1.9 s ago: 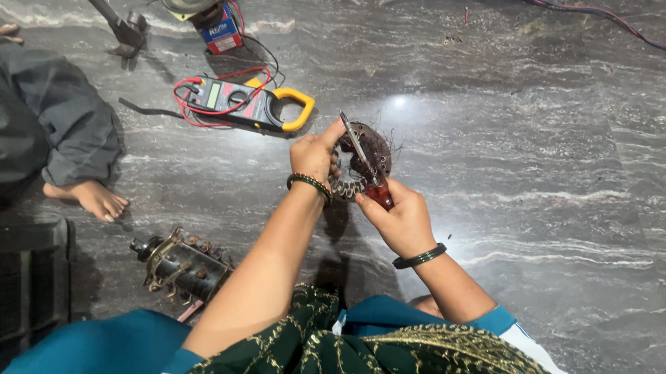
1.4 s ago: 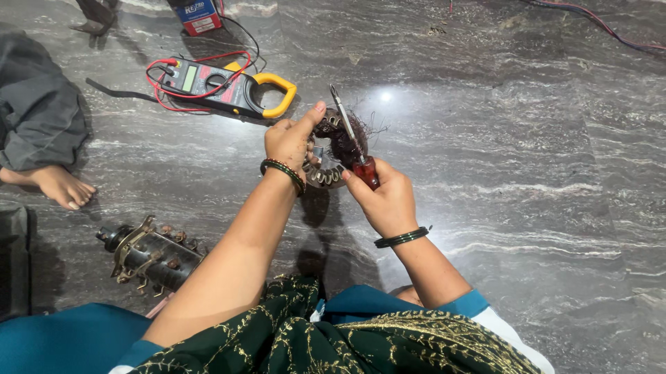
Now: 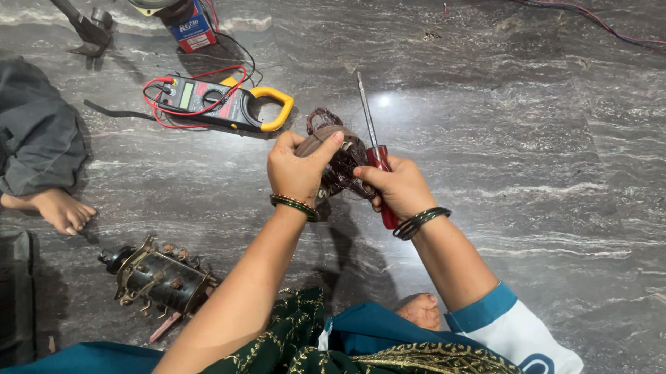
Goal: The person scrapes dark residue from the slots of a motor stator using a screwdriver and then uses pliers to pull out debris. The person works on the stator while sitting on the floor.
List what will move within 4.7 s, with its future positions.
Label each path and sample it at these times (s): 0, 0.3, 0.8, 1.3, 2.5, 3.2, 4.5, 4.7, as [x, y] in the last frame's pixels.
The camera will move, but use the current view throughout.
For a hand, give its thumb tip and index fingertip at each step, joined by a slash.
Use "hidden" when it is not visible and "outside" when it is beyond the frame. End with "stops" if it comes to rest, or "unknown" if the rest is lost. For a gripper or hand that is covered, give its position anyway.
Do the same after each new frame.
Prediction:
round motor stator with dark copper windings: [335, 158] [339, 169] [340, 170] [344, 180] [375, 149] [457, 131] [433, 185] [444, 182]
red-handled screwdriver: [376, 151] [376, 157] [404, 171] [399, 198] stops
left hand: [337, 134]/[312, 152] [343, 141]/[319, 158] [313, 132]/[305, 156] [328, 145]/[315, 165] [371, 139]/[354, 125] [464, 121]/[442, 100] [428, 155]/[419, 164] [440, 150]/[430, 160]
right hand: [358, 169]/[362, 171] [354, 184]/[359, 181] [400, 186]/[416, 172] [380, 149]/[377, 149] [399, 167]/[403, 166] [482, 148]/[485, 160] [438, 208]/[435, 235] [444, 213]/[442, 238]

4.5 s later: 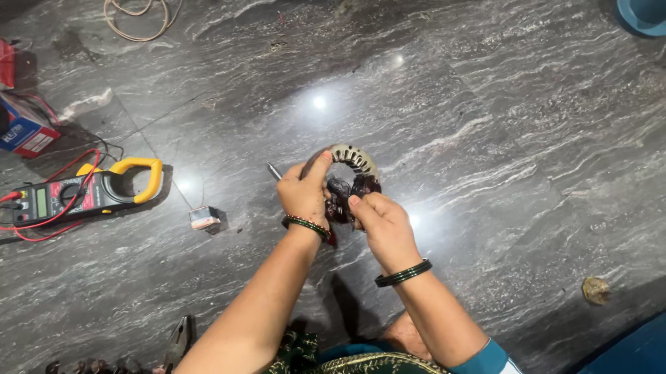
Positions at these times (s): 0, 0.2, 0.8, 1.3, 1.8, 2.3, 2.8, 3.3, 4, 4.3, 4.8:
round motor stator with dark copper windings: [343, 180] [349, 174] [329, 182] [329, 179] [323, 192] [326, 189] [320, 183] [357, 174] [384, 165] [372, 163] [362, 180]
left hand: [327, 154]/[326, 164] [333, 146]/[331, 157] [308, 150]/[308, 161] [311, 145]/[311, 153] [300, 155]/[308, 157] [308, 160]/[308, 164] [285, 150]/[309, 150] [336, 165]/[313, 128] [384, 194]/[375, 189] [369, 180]/[366, 179] [354, 208]/[355, 199]
right hand: [354, 200]/[363, 226] [359, 204]/[368, 227] [333, 236]/[324, 184] [325, 213]/[349, 210] [330, 239]/[331, 191] [326, 207]/[341, 207] [388, 155]/[384, 146] [378, 163]/[372, 149] [415, 180]/[411, 147] [397, 178]/[397, 146] [381, 162]/[375, 149]

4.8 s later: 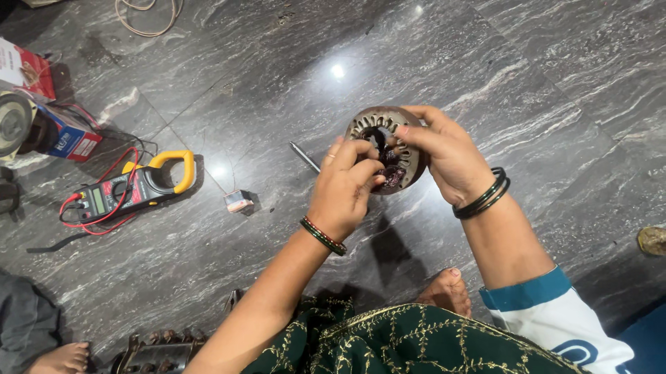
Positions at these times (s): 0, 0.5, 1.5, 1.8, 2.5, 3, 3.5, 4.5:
round motor stator with dark copper windings: [386, 149] [412, 136] [397, 130] [339, 159] [302, 158] [288, 145] [284, 147] [322, 166]
red-handled screwdriver: [322, 175] [322, 175] [322, 175] [322, 175] [344, 175] [402, 145] [391, 148] [365, 168]
left hand: [380, 178]/[380, 168] [409, 180]/[404, 158] [358, 145]/[347, 131] [318, 141]/[331, 141] [286, 164]/[290, 136] [280, 152]/[275, 121] [279, 157]/[275, 122] [324, 159]/[319, 140]
right hand: [404, 127]/[397, 115] [436, 128]/[426, 100] [388, 130]/[412, 89] [325, 202]/[309, 169] [371, 196]/[372, 190] [433, 177]/[437, 141] [425, 179]/[422, 143] [389, 191]/[403, 174]

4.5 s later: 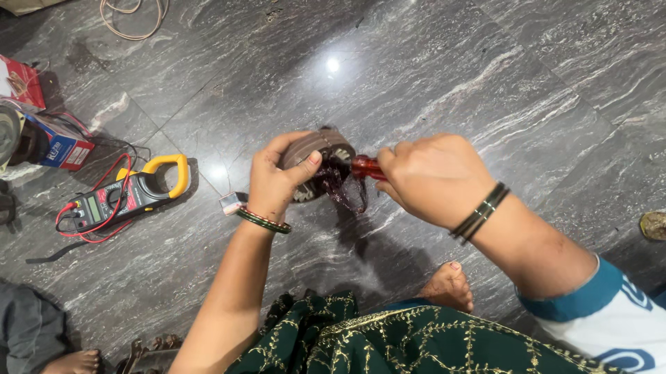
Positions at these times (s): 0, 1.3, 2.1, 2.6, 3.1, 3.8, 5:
round motor stator with dark copper windings: [317, 164] [340, 135] [349, 153] [345, 151] [349, 154] [343, 146] [338, 149]
red-handled screwdriver: [360, 165] [349, 145] [352, 163] [353, 172] [353, 174] hidden [343, 163]
left hand: [319, 156]/[313, 138] [332, 151]/[353, 118] [354, 133]/[352, 128] [336, 123]/[338, 119] [349, 129]/[349, 123] [339, 126]/[339, 123] [333, 126]/[335, 124]
right hand: [385, 186]/[399, 169] [365, 157]/[362, 151] [369, 161]/[370, 163] [366, 198]/[363, 166] [357, 195]/[365, 166] [355, 192]/[349, 162] [359, 193]/[344, 159]

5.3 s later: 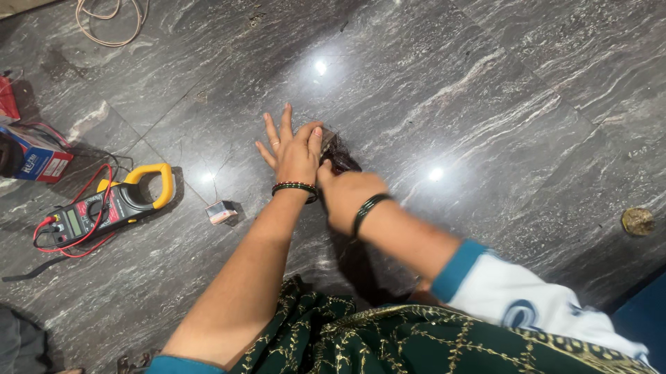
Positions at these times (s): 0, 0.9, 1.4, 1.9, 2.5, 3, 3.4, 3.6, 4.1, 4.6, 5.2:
round motor stator with dark copper windings: [326, 151] [323, 153] [311, 153] [317, 158] [327, 158] [327, 157] [328, 158] [328, 156] [329, 156] [318, 154] [315, 154]
red-handled screwdriver: [330, 170] [328, 176] [328, 171] [385, 159] [382, 158] [373, 155] [380, 158] [375, 159] [367, 164] [360, 167] [356, 158]
left hand: [319, 132]/[323, 130] [318, 133]/[317, 126] [305, 171]/[285, 157] [299, 177]/[297, 150] [304, 162]/[309, 130] [342, 169]/[304, 129] [345, 176]/[312, 129] [344, 177]/[313, 129] [344, 160]/[319, 124] [334, 175]/[313, 123] [330, 178]/[315, 123]
right hand: [340, 199]/[328, 168] [351, 201]/[333, 165] [342, 203]/[345, 168] [398, 181]/[393, 153] [393, 176]/[384, 154] [385, 171]/[377, 147] [393, 172]/[383, 153] [386, 170]/[378, 158] [342, 178]/[342, 170] [374, 189]/[370, 162] [376, 173]/[368, 152]

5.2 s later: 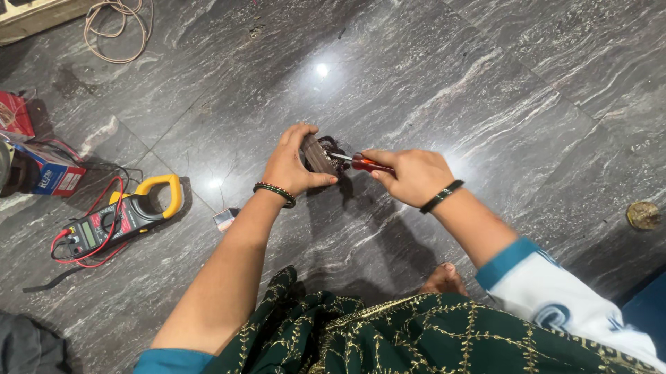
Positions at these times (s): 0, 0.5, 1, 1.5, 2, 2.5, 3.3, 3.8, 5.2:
round motor stator with dark copper windings: [318, 159] [313, 163] [310, 164] [309, 162] [315, 157] [307, 158] [344, 123] [314, 128] [304, 124]
red-handled screwdriver: [358, 161] [346, 171] [352, 166] [371, 197] [381, 168] [366, 190] [418, 156] [393, 174] [375, 190]
left hand: [334, 182]/[317, 129] [326, 188]/[308, 135] [319, 192]/[307, 136] [317, 181]/[299, 130] [308, 171]/[310, 132] [304, 154]/[291, 138] [299, 138]/[291, 110] [298, 140]/[276, 115] [292, 136]/[264, 111]
right hand: [379, 176]/[370, 155] [364, 190]/[348, 163] [363, 178]/[346, 154] [386, 214]/[373, 188] [396, 186]/[383, 160] [385, 209]/[377, 185] [438, 200]/[439, 150] [409, 206]/[404, 165] [396, 224]/[393, 184]

